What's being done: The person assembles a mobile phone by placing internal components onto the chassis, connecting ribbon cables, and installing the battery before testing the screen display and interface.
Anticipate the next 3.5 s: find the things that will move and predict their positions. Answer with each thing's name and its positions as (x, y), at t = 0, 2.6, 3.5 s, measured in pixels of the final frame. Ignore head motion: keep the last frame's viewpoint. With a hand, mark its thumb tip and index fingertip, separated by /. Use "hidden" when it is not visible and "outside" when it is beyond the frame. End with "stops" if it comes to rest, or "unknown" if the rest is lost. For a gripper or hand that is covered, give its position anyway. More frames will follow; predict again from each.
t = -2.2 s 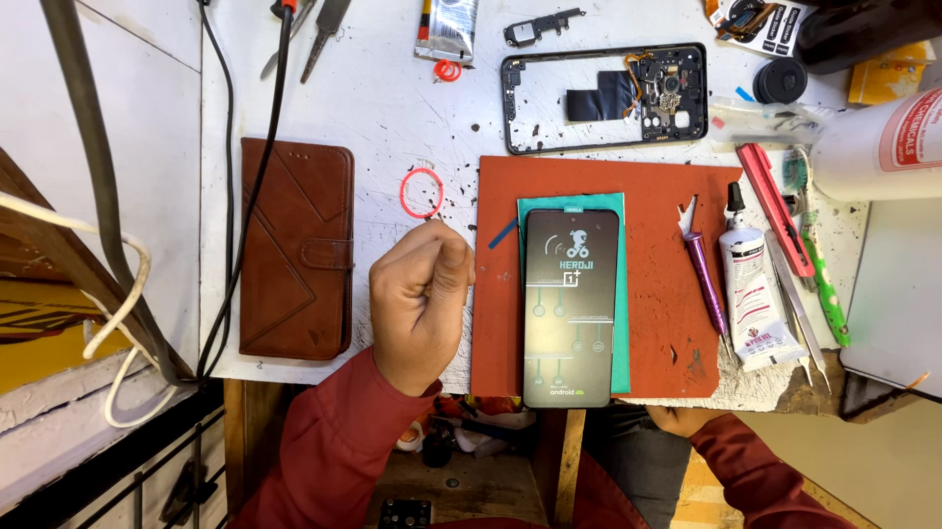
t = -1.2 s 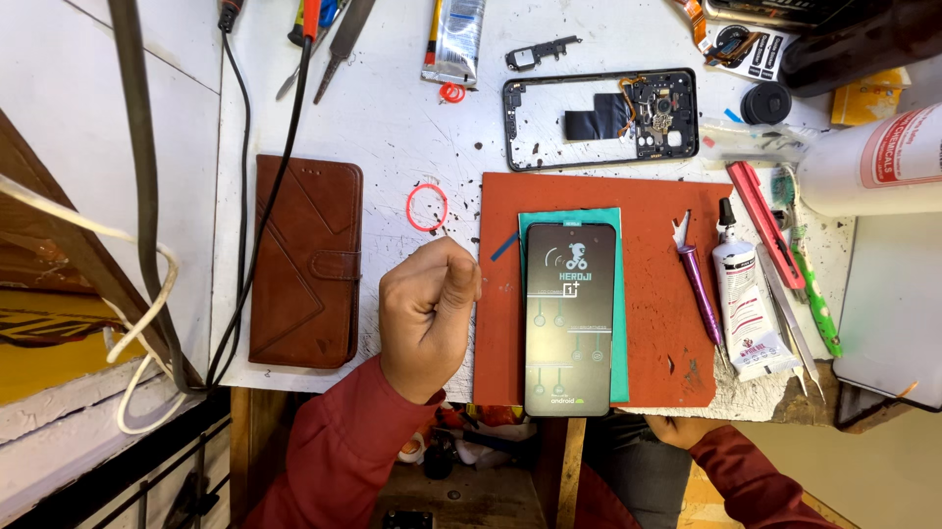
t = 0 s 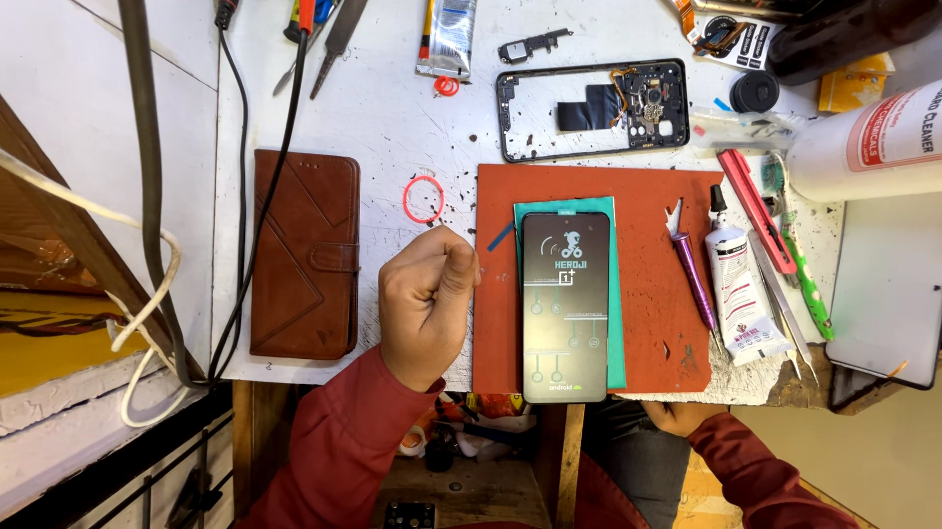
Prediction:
right hand: (644, 392)/(638, 365) (653, 382)/(646, 336) (634, 387)/(640, 366)

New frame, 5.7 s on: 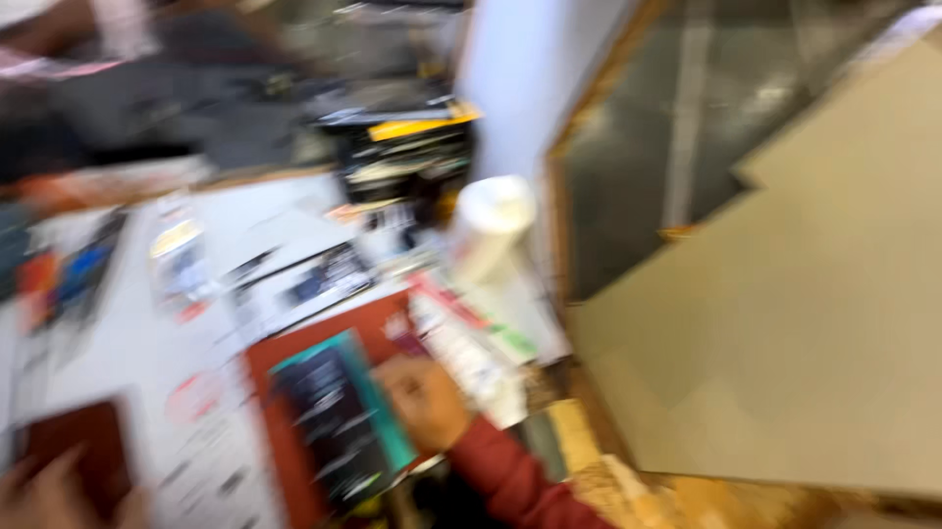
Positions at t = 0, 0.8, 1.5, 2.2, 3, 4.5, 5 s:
phone in brown leather flip case: (77, 453) (91, 467) (78, 508) (101, 486) (94, 494) stops
left hand: (133, 484)/(76, 449) (117, 476)/outside outside (150, 522)/outside outside outside outside
right hand: (383, 381)/(376, 382) (361, 380)/(377, 407) stops

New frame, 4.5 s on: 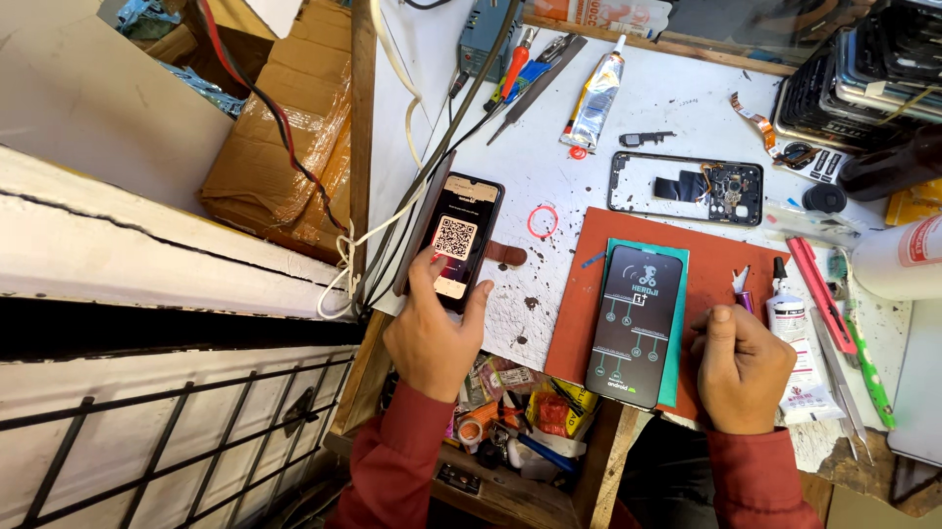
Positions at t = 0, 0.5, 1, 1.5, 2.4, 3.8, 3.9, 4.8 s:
left hand: (485, 285)/(429, 251) (495, 290)/(446, 252) (499, 264)/(442, 226) (513, 265)/(457, 224) (479, 301)/(406, 264) (484, 310)/(405, 255) (483, 308)/(401, 254) (489, 238)/(486, 247)

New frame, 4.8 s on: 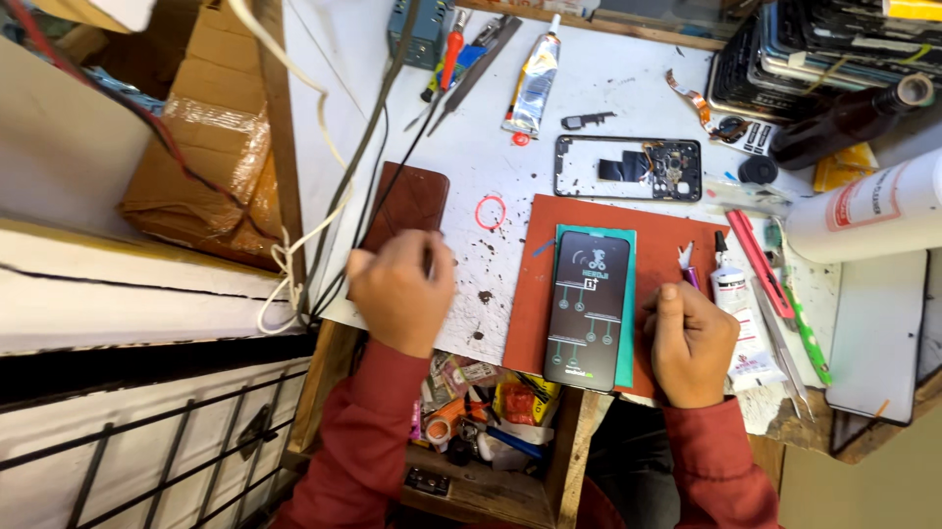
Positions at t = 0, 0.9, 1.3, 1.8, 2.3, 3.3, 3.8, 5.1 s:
phone in brown leather flip case: (408, 217) (396, 238) stops
left hand: (431, 231)/(430, 240) (542, 237)/(549, 222) (551, 232)/(558, 221) (524, 240)/(523, 234) (491, 216)/(486, 207) (491, 223)/(494, 218) (490, 220)/(496, 218) (499, 222)/(488, 218)
right hand: (668, 283)/(649, 315) (663, 277)/(644, 303) (670, 282)/(657, 312) (674, 292)/(675, 326) (686, 277)/(683, 313) (652, 288)/(633, 315) (656, 286)/(638, 312) (660, 281)/(639, 308)

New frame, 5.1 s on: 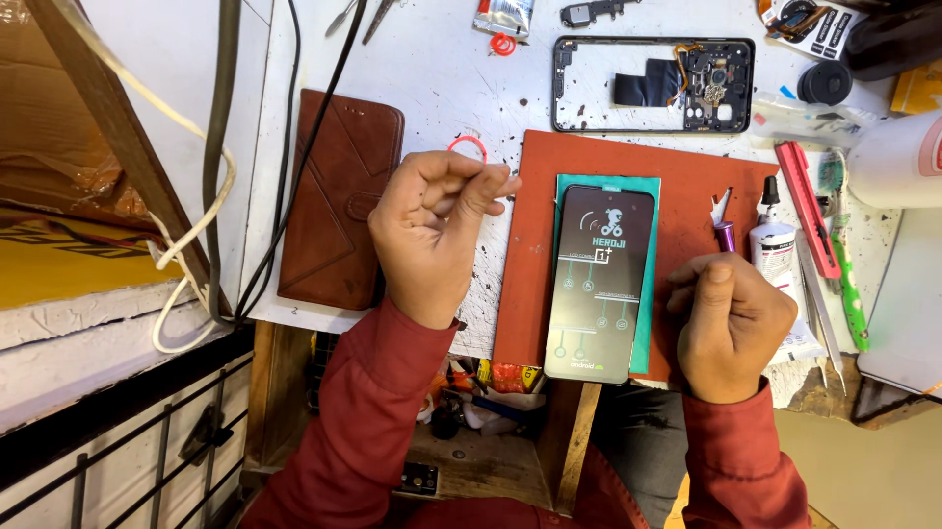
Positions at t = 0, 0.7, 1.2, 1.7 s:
left hand: (494, 176)/(477, 169) (496, 180)/(495, 175) (495, 174)/(491, 163) (498, 172)/(487, 158)

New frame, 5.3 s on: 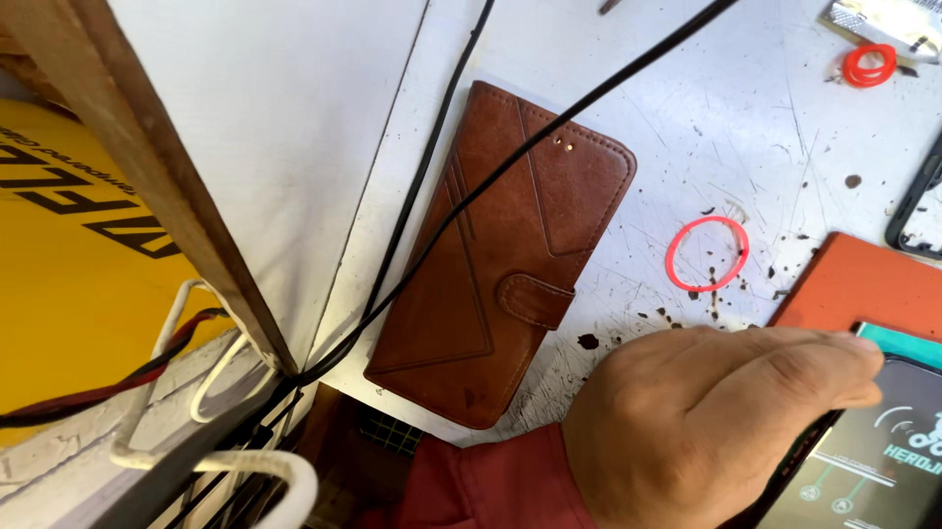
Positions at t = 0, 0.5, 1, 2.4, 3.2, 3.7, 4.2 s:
left hand: (808, 408)/(820, 373) (795, 401)/(864, 364) (829, 406)/(863, 358) (827, 392)/(839, 378) (828, 397)/(841, 377) (866, 412)/(835, 388) (819, 406)/(874, 398)

